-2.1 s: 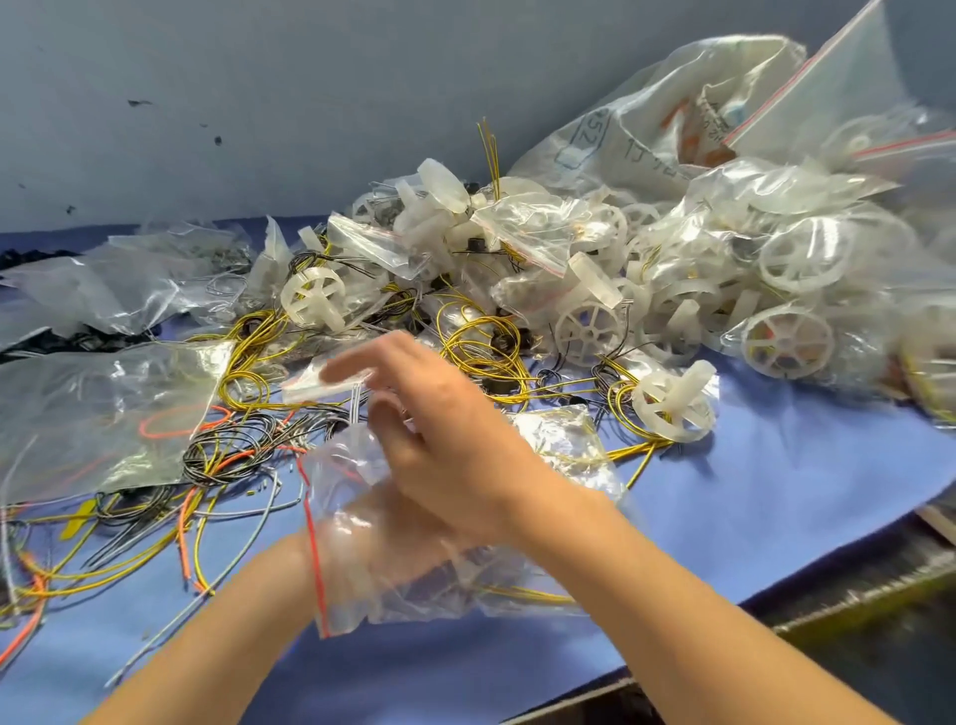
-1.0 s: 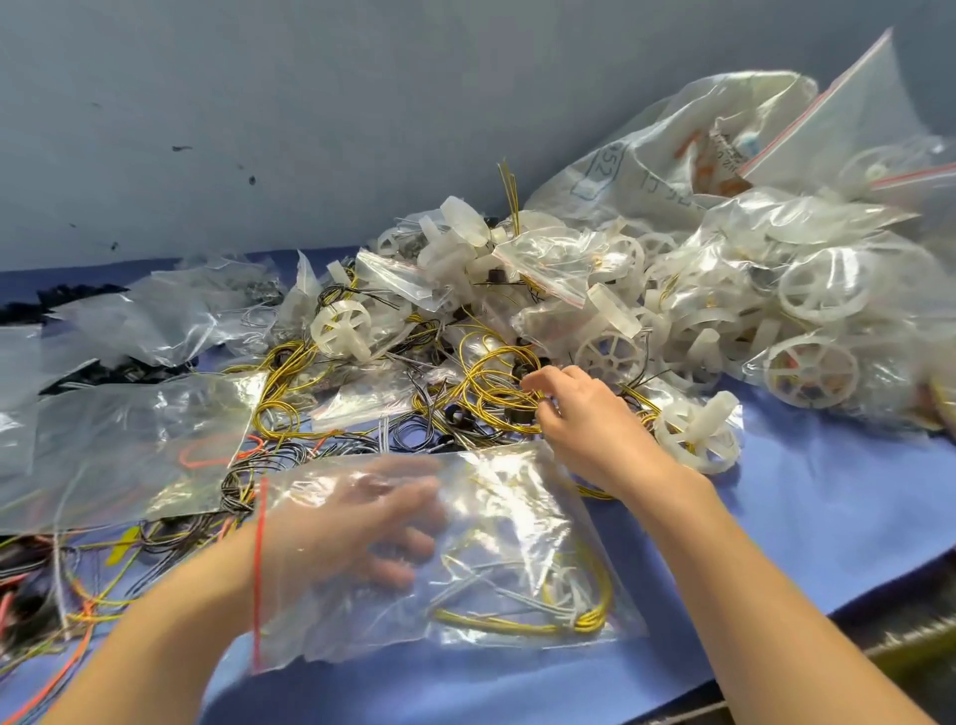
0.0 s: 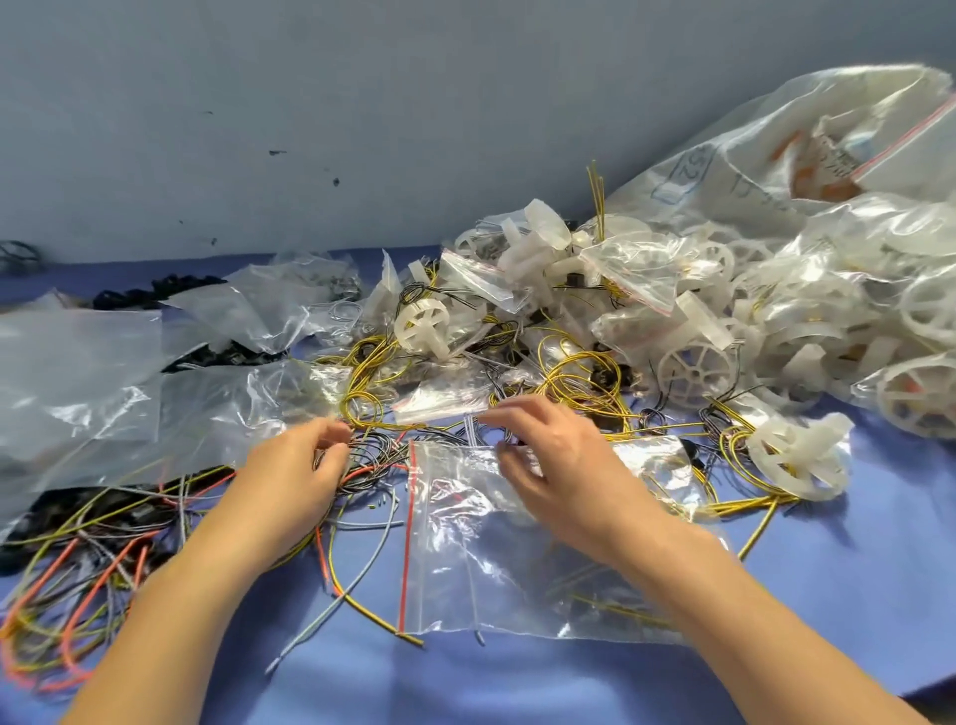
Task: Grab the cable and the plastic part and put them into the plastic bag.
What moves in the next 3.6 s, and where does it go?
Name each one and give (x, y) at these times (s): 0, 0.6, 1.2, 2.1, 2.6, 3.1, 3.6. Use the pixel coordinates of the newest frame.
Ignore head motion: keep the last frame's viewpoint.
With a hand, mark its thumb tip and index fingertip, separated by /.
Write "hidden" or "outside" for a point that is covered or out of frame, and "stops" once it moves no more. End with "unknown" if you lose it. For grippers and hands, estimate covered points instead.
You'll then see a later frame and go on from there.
clear zip bag with red seal: (538, 546) (560, 588) stops
coiled black cable: (373, 453) (369, 456) (437, 394) (479, 423) (453, 374) (504, 385) (435, 425)
left hand: (343, 444)/(354, 431) (356, 488)/(356, 472) (413, 361)/(432, 353) (443, 401)/(456, 376) (379, 376)/(400, 393) (480, 394)/(473, 436) (418, 433)/(423, 481)
right hand: (497, 448)/(477, 419) (465, 513)/(446, 499) (569, 334)/(547, 303) (532, 415)/(515, 411) (560, 390)/(547, 398) (470, 443)/(502, 500) (400, 465)/(462, 508)

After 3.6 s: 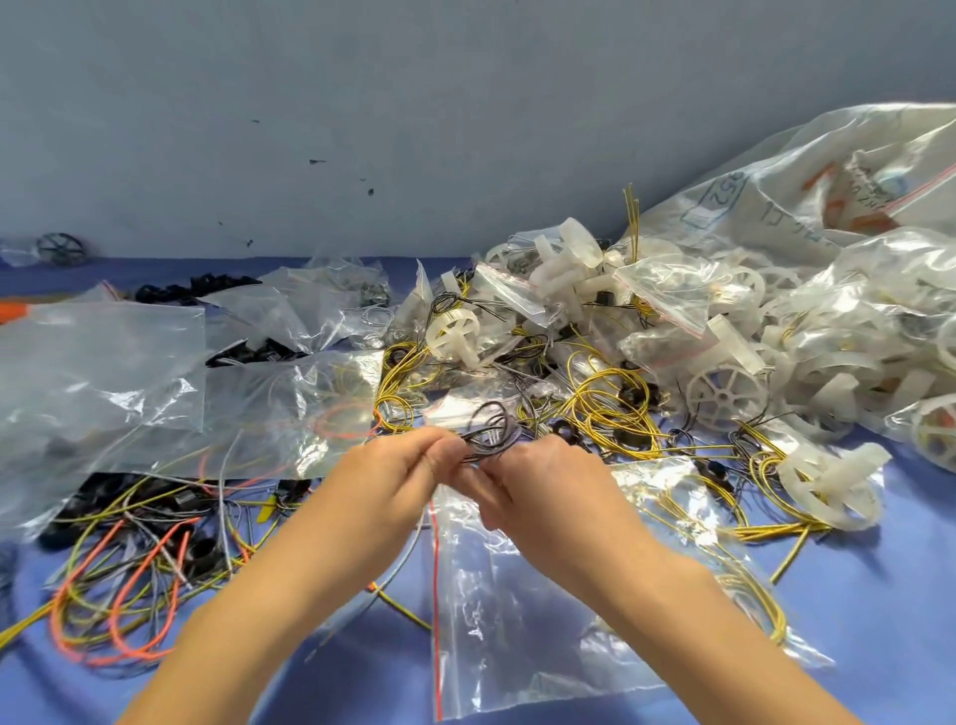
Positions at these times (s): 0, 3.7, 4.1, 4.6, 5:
coiled black cable: (487, 429) hidden hidden (697, 611) (697, 611)
white plastic wheel with stem: (453, 335) (453, 335) (453, 335) (445, 323) (385, 370)
left hand: (462, 437)/(464, 484) (417, 428)/(429, 461) (464, 372)/(474, 362) (455, 342)/(456, 337) (361, 375)/(358, 378)
right hand: (442, 467)/(495, 514) (576, 425)/(559, 386) (563, 405)/(551, 392) (603, 364)/(585, 350) (538, 418)/(471, 402)

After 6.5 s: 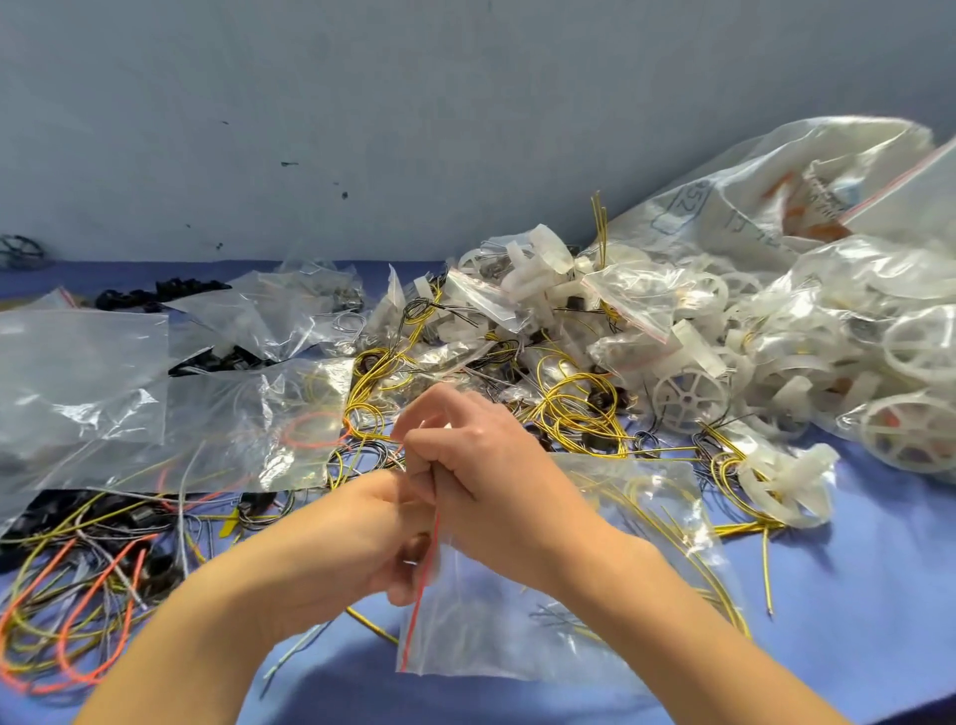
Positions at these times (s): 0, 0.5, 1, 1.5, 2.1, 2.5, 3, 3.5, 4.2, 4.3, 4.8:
clear zip bag with red seal: (575, 583) (573, 578) (516, 576) (533, 580) (533, 580) (533, 580) (539, 578) (548, 566) (543, 567) (524, 567) (524, 567)
white plastic wheel with stem: (483, 517) (526, 517) (566, 518) (579, 525) stops
white plastic wheel with stem: (786, 483) (786, 483) (786, 483) (781, 467) (424, 448) (275, 475) (386, 521) (451, 532) (549, 537) (564, 538) (636, 541)
right hand: (423, 463)/(419, 493) (368, 497)/(365, 526) (557, 389)/(526, 353) (780, 457)/(823, 437) (419, 448)/(416, 346) (431, 523)/(348, 533) (428, 475)/(407, 517) (430, 470)/(418, 502) (446, 466)/(385, 456) (471, 438)/(417, 417) (566, 374)/(529, 339)

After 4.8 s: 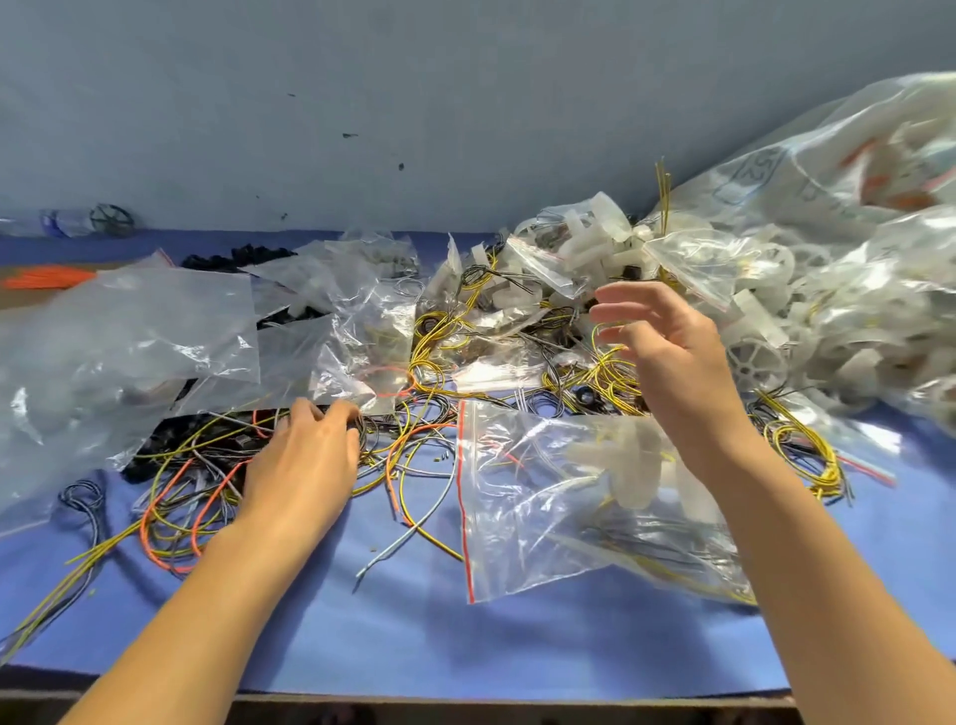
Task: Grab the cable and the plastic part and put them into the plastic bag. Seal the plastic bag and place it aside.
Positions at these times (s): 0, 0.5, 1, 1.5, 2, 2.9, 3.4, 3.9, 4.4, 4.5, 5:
clear zip bag with red seal: (590, 501) (590, 501) (588, 502) (588, 504) (585, 477) (652, 300) (635, 336) (634, 361) (647, 364) (647, 367) (627, 374)
small black plastic part: hidden (332, 400) (390, 428) (464, 464) (562, 511) (580, 406) (576, 449) (585, 444) (594, 445) (593, 447) (582, 449)
left hand: (351, 429)/(348, 412) (341, 414)/(325, 406) (423, 428)/(425, 443) (518, 467)/(508, 488) (478, 392)/(506, 411) (499, 191)/(486, 134) (467, 252)/(472, 267) (528, 262)/(533, 271) (572, 263)/(577, 269) (568, 266)/(570, 274) (552, 262)/(551, 265)
right hand: (629, 330)/(596, 295) (570, 349)/(532, 329) (474, 404)/(462, 398) (475, 397)/(475, 413) (505, 348)/(496, 361) (750, 184)/(741, 178) (751, 196)/(708, 204) (606, 245)/(599, 192) (571, 259)/(562, 260) (566, 266)/(560, 265) (596, 263)/(579, 273)

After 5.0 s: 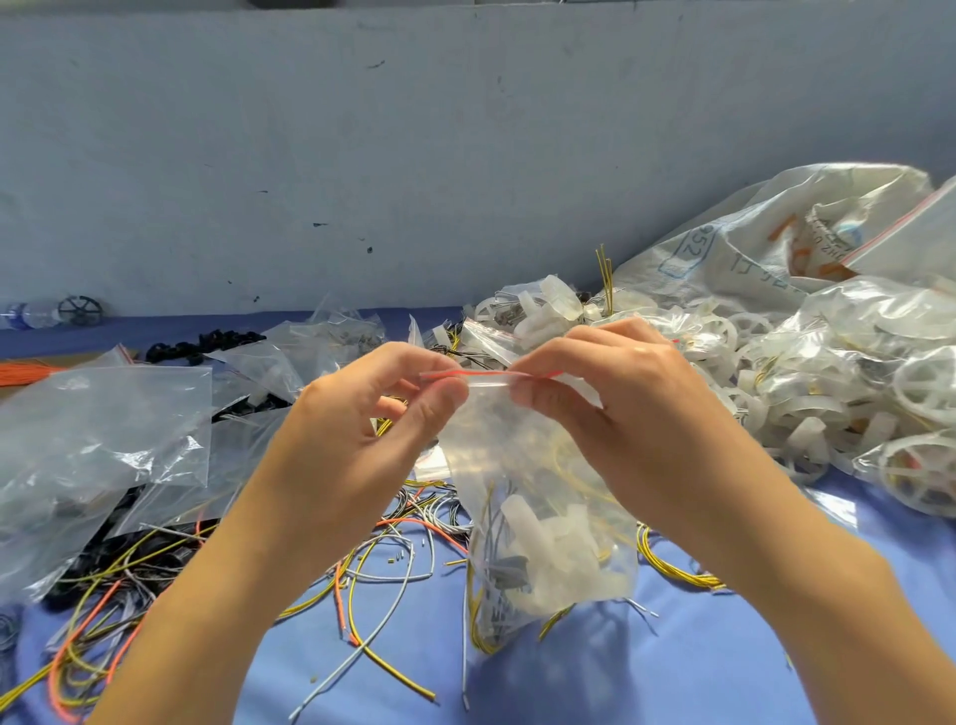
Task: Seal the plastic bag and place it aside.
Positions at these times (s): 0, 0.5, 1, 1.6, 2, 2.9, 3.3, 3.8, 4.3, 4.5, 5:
clear zip bag with red seal: (538, 501) (534, 495) (522, 488) (520, 477) (522, 492) (523, 498) (523, 482) (532, 478) (528, 476) (518, 497) (524, 516)
small black plastic part: (509, 573) (507, 572) (492, 574) (484, 576) (475, 576) (475, 577) (480, 581) (490, 582) (448, 556) (453, 584) (470, 602)
left hand: (468, 383)/(469, 384) (469, 383)/(477, 386) (464, 386)/(470, 391) (447, 380)/(450, 376) (518, 385)/(526, 375) (525, 379)/(518, 393) (476, 391)/(476, 404) (414, 392)/(414, 402) (456, 359)/(456, 365) (522, 369)/(519, 365) (518, 364)/(519, 367)
right hand: (515, 377)/(505, 383) (532, 369)/(522, 376) (557, 360)/(544, 360) (603, 341)/(594, 354) (542, 355)/(541, 364) (539, 364)/(530, 367) (599, 350)/(581, 347) (647, 337)/(631, 338) (594, 326)/(594, 274) (537, 365)/(523, 363) (511, 377)/(511, 377)

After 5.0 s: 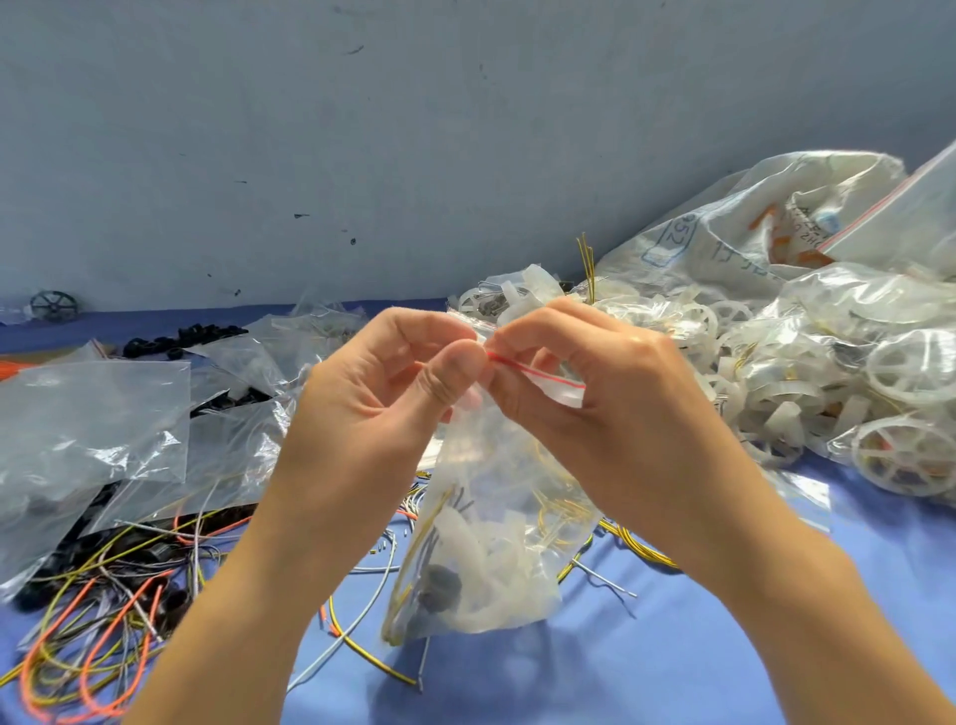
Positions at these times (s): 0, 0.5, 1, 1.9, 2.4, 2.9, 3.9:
clear zip bag with red seal: (493, 501) (468, 501) (468, 492) (409, 451) (441, 452) (492, 492) (526, 463)
small black plastic part: (438, 587) (424, 591) (418, 585) (331, 552) (395, 558) (428, 618) (504, 580)
left hand: (485, 348)/(487, 352) (456, 353)/(469, 365) (428, 342)/(439, 367) (256, 319)/(281, 314) (294, 292)/(305, 291) (498, 367)/(492, 381) (426, 451)/(452, 391)
right hand: (480, 363)/(482, 363) (456, 355)/(469, 356) (462, 364)/(459, 368) (529, 345)/(547, 353) (562, 294)/(568, 312) (499, 337)/(507, 354) (620, 300)/(618, 330)

